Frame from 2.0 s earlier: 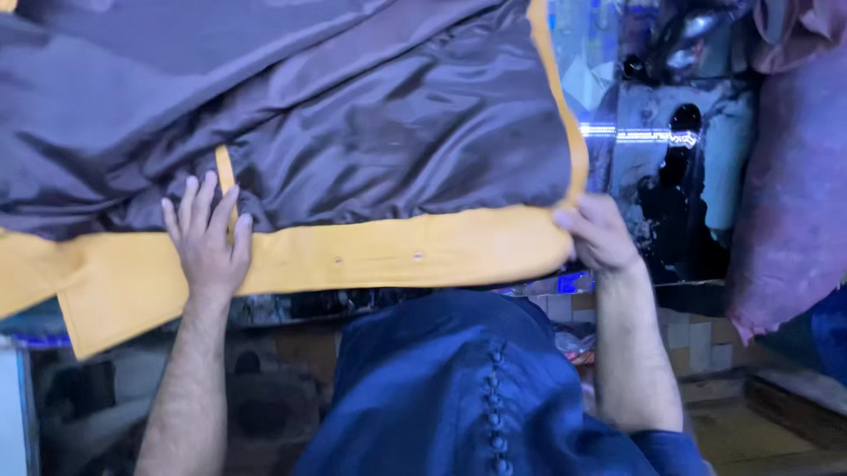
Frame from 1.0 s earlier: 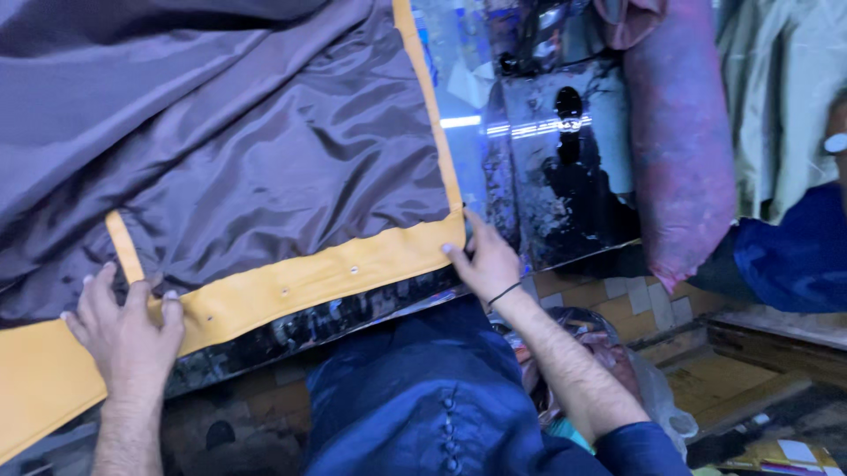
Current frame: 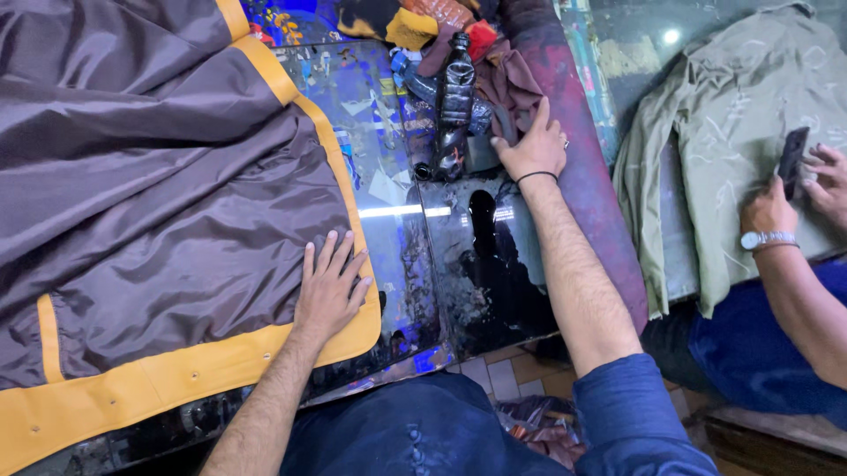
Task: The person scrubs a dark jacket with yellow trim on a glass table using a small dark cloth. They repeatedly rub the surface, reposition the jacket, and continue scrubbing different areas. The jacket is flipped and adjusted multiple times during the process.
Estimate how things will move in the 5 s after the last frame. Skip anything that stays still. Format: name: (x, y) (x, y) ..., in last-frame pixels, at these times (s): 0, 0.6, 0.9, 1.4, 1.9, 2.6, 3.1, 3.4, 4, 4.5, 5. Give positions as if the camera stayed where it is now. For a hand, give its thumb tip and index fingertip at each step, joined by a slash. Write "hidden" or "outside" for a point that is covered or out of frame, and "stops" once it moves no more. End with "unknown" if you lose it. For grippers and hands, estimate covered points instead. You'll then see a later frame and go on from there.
small folded maroon cloth: (521, 116) (494, 266) (455, 305) (458, 343) (456, 327) (451, 311) (449, 310) (451, 312) (452, 305) (468, 314) (472, 312)
left hand: (368, 280)/(364, 251) (432, 304)/(416, 269) (451, 326)/(434, 283) (446, 364)/(433, 312) (449, 358)/(442, 323) (419, 314)/(439, 290) (428, 309)/(431, 303) (427, 300)/(434, 292) (444, 312)/(436, 290) (458, 314)/(448, 301) (469, 318)/(462, 303)
right hand: (498, 145)/(548, 101) (500, 286)/(503, 253) (464, 331)/(491, 283) (458, 366)/(473, 321) (478, 321)/(473, 299) (469, 314)/(472, 295) (455, 331)/(464, 317) (466, 309)/(471, 305) (456, 315)/(470, 293) (474, 319)/(483, 308) (476, 324)/(484, 300)

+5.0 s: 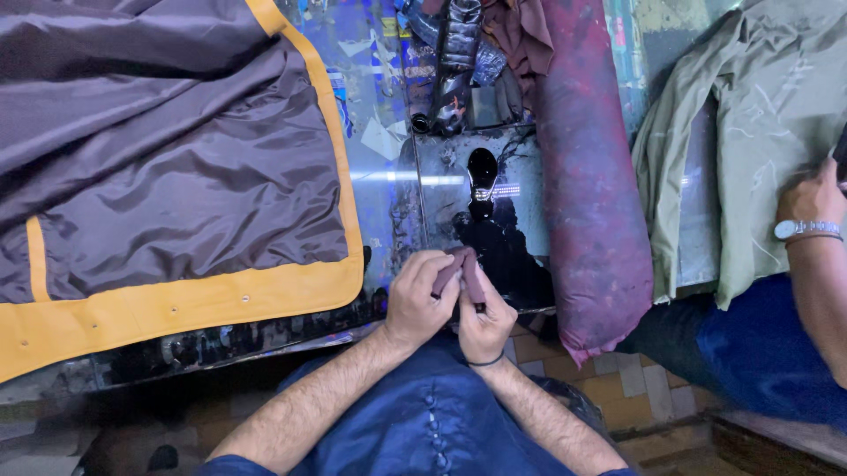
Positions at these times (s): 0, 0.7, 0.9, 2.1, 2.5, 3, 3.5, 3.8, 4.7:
small folded maroon cloth: (461, 270) (489, 275) (477, 287) (472, 298) (474, 295) (503, 253) (502, 206) (514, 205) (489, 234)
left hand: (455, 275)/(448, 258) (474, 302)/(461, 274) (487, 312)/(466, 248) (464, 306)/(442, 248) (466, 323)/(447, 252) (376, 249)/(360, 211) (364, 238)/(342, 202) stops
right hand: (465, 285)/(476, 260) (513, 281)/(500, 258) (511, 286)/(490, 264) (474, 307)/(475, 279) (479, 305)/(472, 281) (515, 261)/(518, 243) (500, 206)/(508, 197) (515, 202)/(522, 194) (494, 240)/(492, 234)

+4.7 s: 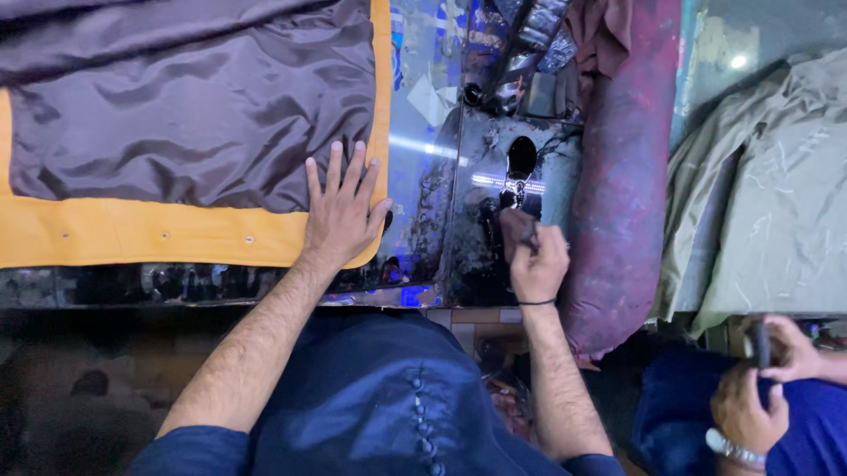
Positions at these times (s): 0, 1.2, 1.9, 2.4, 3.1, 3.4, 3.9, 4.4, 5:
small folded maroon cloth: (517, 230) (480, 248) (494, 232) (474, 237) (476, 239) (485, 248) (477, 267) (512, 253) (521, 257)
left hand: (388, 204)/(373, 161) (354, 205)/(355, 176) (352, 202)/(355, 175) (351, 195)/(352, 175) (349, 197)/(352, 176) (352, 196)/(354, 173) (352, 191)/(355, 166) (354, 194)/(360, 169) (357, 193)/(349, 175)
right hand: (520, 237)/(521, 231) (500, 266)/(499, 248) (493, 251)/(496, 238) (495, 263)/(492, 244) (492, 264)/(487, 245) (494, 256)/(493, 238) (483, 272)/(479, 256) (516, 275)/(515, 257) (513, 261)/(518, 242)

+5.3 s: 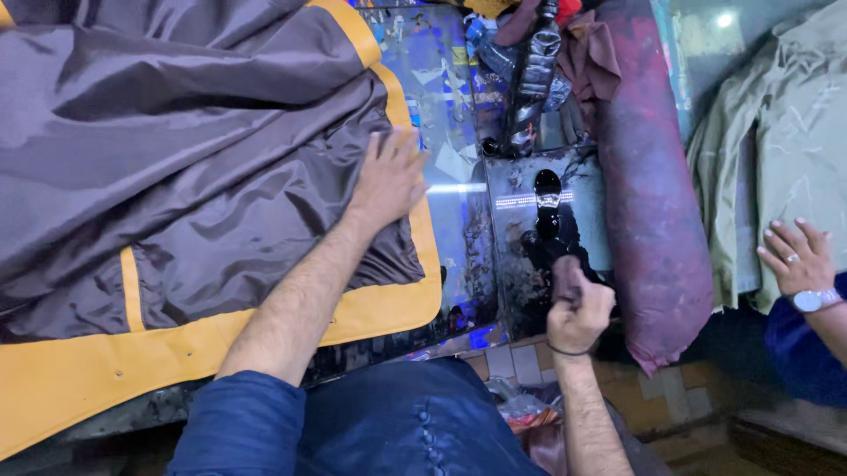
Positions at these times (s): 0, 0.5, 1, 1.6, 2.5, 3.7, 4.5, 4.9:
small folded maroon cloth: (566, 279) (512, 204) (418, 109) (434, 232) (434, 273) (431, 298) (363, 325) (402, 306)
left hand: (428, 187)/(429, 153) (391, 178)/(384, 156) (391, 181)/(384, 159) (391, 181)/(383, 158) (388, 180)/(382, 156) (382, 330)/(388, 288) (367, 289)/(399, 254) (368, 276)/(397, 247)
right hand: (559, 289)/(560, 270) (502, 203)/(513, 190) (434, 110)/(424, 95) (452, 221)/(424, 217) (455, 267)/(431, 253) (438, 306)/(439, 286) (378, 323)/(381, 303) (395, 305)/(404, 304)

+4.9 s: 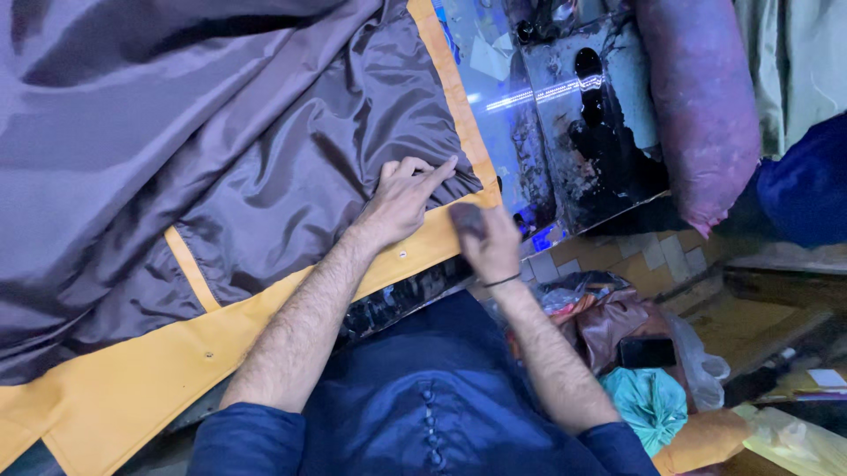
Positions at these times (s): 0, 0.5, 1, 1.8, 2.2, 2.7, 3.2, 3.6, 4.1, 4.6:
yellow jacket with dark lining: (185, 139) (185, 139) (238, 95) (245, 99) stops
small folded maroon cloth: (467, 221) (498, 223) (645, 184) (636, 150) (611, 159) (610, 165) (583, 163) (582, 160) (569, 174) (574, 170)
left hand: (427, 198)/(455, 160) (444, 120)/(463, 101) (426, 76)/(430, 57) (336, 267)/(341, 254) (287, 302)/(278, 288) (287, 300)/(281, 282) (288, 299)/(281, 278) (288, 298)/(282, 277) (333, 311)/(310, 267) (334, 298)/(306, 257)
right hand: (458, 222)/(469, 219) (481, 238)/(488, 219) (636, 184)/(645, 173) (641, 140)/(631, 131) (618, 164)/(625, 149) (612, 174)/(595, 161) (615, 169)/(602, 152) (605, 172)/(602, 155) (598, 177)/(587, 160) (568, 179)/(564, 156)

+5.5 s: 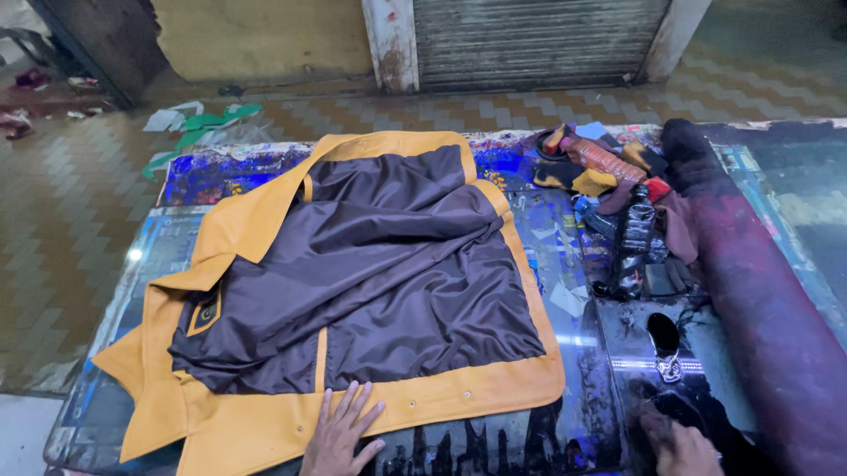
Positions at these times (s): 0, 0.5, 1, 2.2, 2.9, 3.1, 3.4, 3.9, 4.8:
small folded maroon cloth: (655, 424) (711, 432) (677, 417) (676, 436) (553, 435) (553, 432) (551, 432) (558, 438) (508, 405)
left hand: (383, 443)/(381, 399) (376, 450)/(374, 408) (372, 456)/(371, 412) (514, 414)/(537, 394) (509, 417)/(531, 374) (506, 412)/(529, 373) (462, 390)/(485, 359) (454, 368)/(457, 335) (455, 349)/(452, 347)
right hand: (666, 429)/(670, 413) (693, 435)/(706, 434) (698, 440)/(702, 433) (687, 457)/(695, 444) (569, 425)/(573, 413) (570, 420)/(573, 408) (569, 418)/(575, 406) (578, 431)/(586, 416) (513, 407)/(524, 390)

